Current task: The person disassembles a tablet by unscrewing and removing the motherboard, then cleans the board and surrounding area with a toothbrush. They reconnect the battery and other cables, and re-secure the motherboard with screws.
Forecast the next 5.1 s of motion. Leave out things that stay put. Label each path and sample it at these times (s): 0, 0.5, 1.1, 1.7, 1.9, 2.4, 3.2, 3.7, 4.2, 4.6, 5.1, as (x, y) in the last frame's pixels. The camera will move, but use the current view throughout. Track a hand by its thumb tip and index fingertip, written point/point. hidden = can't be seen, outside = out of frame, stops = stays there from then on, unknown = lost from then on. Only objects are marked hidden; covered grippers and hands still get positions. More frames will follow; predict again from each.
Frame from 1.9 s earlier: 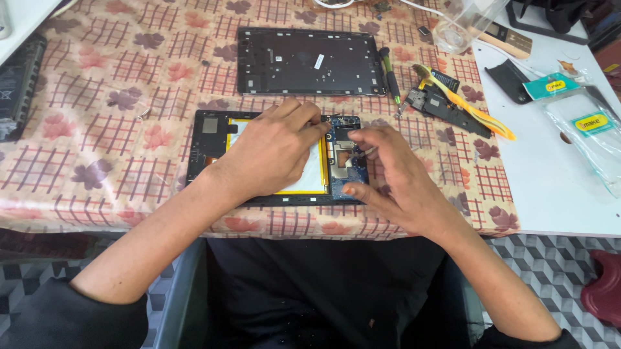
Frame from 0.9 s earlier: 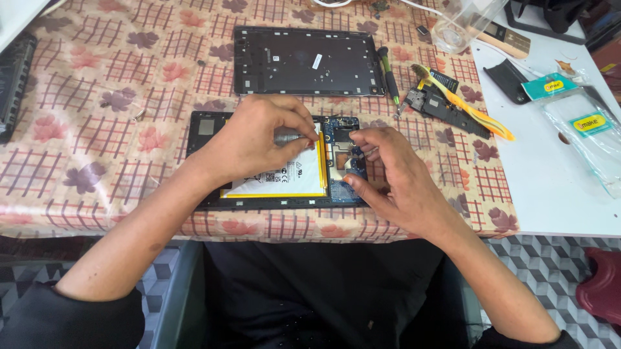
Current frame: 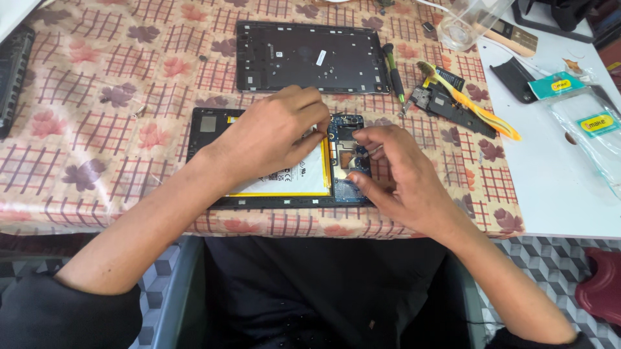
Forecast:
right hand: (354, 175)/(359, 134) (342, 132)/(334, 126) (333, 131)/(336, 125) (341, 128)/(339, 123) stops

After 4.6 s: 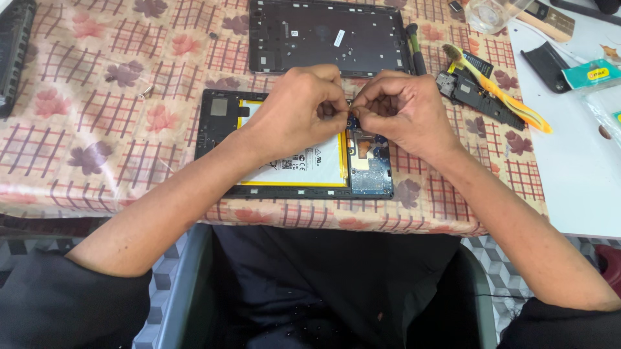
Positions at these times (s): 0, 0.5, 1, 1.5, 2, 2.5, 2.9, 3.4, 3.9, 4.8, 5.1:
right hand: (359, 116)/(356, 109) (360, 115)/(358, 108) (359, 114)/(357, 108) (360, 114)/(358, 108) (361, 113)/(358, 108) (358, 111)/(357, 104) (359, 111)/(357, 105) (359, 113)/(357, 106) (365, 110)/(355, 104) (375, 116)/(357, 110) (375, 121)/(358, 111)

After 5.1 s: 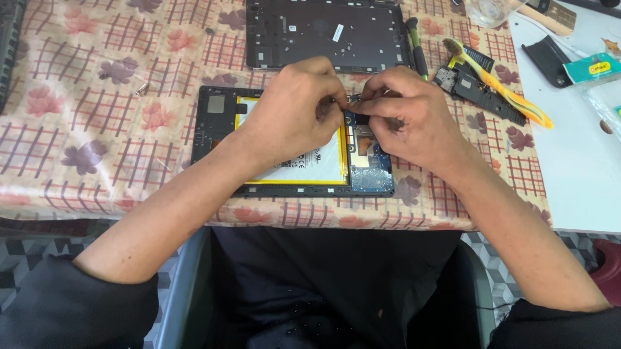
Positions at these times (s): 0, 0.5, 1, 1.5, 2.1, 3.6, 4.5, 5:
yellow toothbrush: (498, 86) (498, 86) (498, 86) (498, 86) (483, 86) (523, 81) stops
small metal shield plate: (445, 79) (445, 79) (445, 79) (445, 79) (445, 79) hidden (362, 105) (360, 110)
left hand: (334, 109)/(339, 105) (334, 112)/(332, 108) (315, 93)/(320, 95) (331, 117)/(342, 115) (321, 102)/(331, 94) (327, 116)/(341, 110) (323, 110)/(333, 110) (325, 110)/(334, 109)
right hand: (375, 117)/(358, 108) (378, 120)/(360, 113) (407, 113)/(360, 104) (481, 63)/(453, 43) (467, 104)/(476, 70) (460, 90)/(447, 70) (384, 117)/(373, 105) (384, 131)/(357, 122)

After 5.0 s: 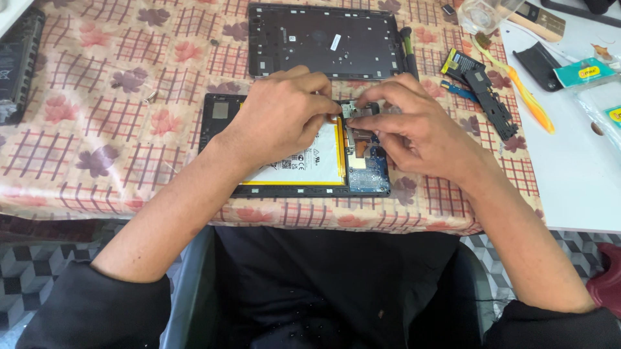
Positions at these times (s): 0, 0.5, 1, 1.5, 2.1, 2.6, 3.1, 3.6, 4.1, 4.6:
green and black screwdriver: (409, 56) (409, 56) (409, 56) (415, 57) (429, 17) (449, 23) (435, 33) (432, 34) (410, 41) (407, 43)
dark tablet back cover: (325, 42) (325, 42) (325, 42) (325, 42) (325, 42) (356, 57) stops
left hand: (323, 113)/(332, 112) (336, 125)/(343, 119) (346, 138)/(338, 123) (343, 139)/(339, 121) (344, 131)/(343, 109) (342, 144)/(343, 113) (342, 144)/(342, 114) (342, 146)/(341, 116) (342, 144)/(335, 98) (343, 148)/(333, 109)
right hand: (381, 133)/(354, 125) (373, 138)/(351, 128) (385, 135)/(357, 130) (415, 87)/(413, 62) (411, 38)/(414, 22) (430, 47)/(429, 38) (414, 47)/(414, 35) (411, 43)/(415, 29) (391, 58)/outside (383, 64)/outside

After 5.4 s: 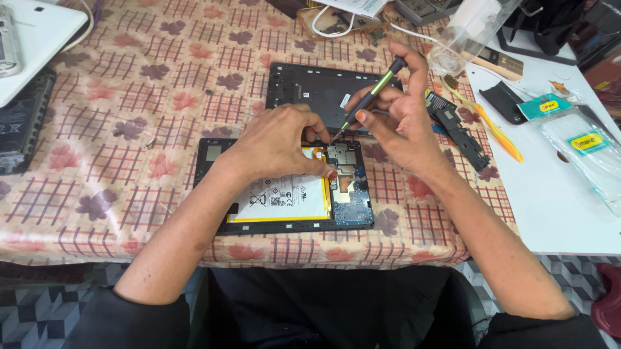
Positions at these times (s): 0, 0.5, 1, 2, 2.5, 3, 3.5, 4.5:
green and black screwdriver: (370, 98) (370, 101) (372, 100) (370, 103) (369, 95) (370, 93) (363, 96) (351, 96)
left hand: (328, 181)/(319, 145) (330, 171)/(325, 141) (329, 156)/(329, 145) (331, 158)/(325, 150) (331, 154)/(322, 144) (328, 156)/(322, 135) (313, 137)/(321, 137) (318, 136)/(326, 123)
right hand: (356, 112)/(391, 48) (358, 114)/(394, 49) (359, 116)/(395, 50) (359, 116)/(396, 48) (356, 111)/(400, 40) (356, 108)/(403, 43) (350, 111)/(395, 61) (333, 114)/(371, 68)

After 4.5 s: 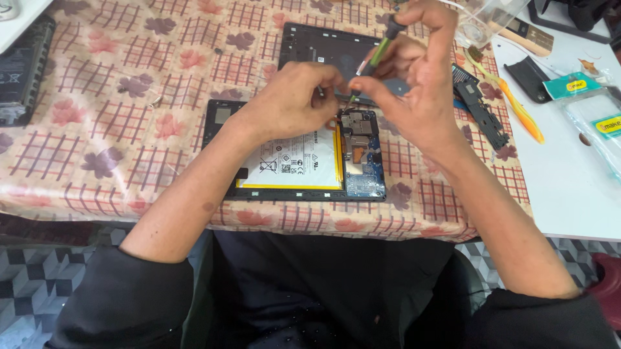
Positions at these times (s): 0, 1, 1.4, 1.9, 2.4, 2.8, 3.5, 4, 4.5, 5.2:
green and black screwdriver: (376, 58) (367, 62) (376, 58) (367, 56) (384, 58) (373, 54) (372, 55) (373, 56) (389, 46) (397, 43)
left hand: (334, 104)/(344, 90) (343, 157)/(334, 105) (343, 154)/(336, 107) (340, 150)/(337, 104) (334, 119)/(335, 104) (320, 106)/(332, 104) (334, 117)/(336, 107) (332, 117)/(332, 112) (334, 116)/(336, 105) (339, 118)/(349, 111)
right hand: (354, 78)/(402, 24) (357, 69)/(402, 25) (350, 73)/(399, 27) (353, 78)/(403, 30) (353, 70)/(409, 21) (358, 71)/(404, 17) (360, 73)/(400, 17) (350, 79)/(398, 21) (382, 62)/(443, 2) (385, 54)/(440, 8)

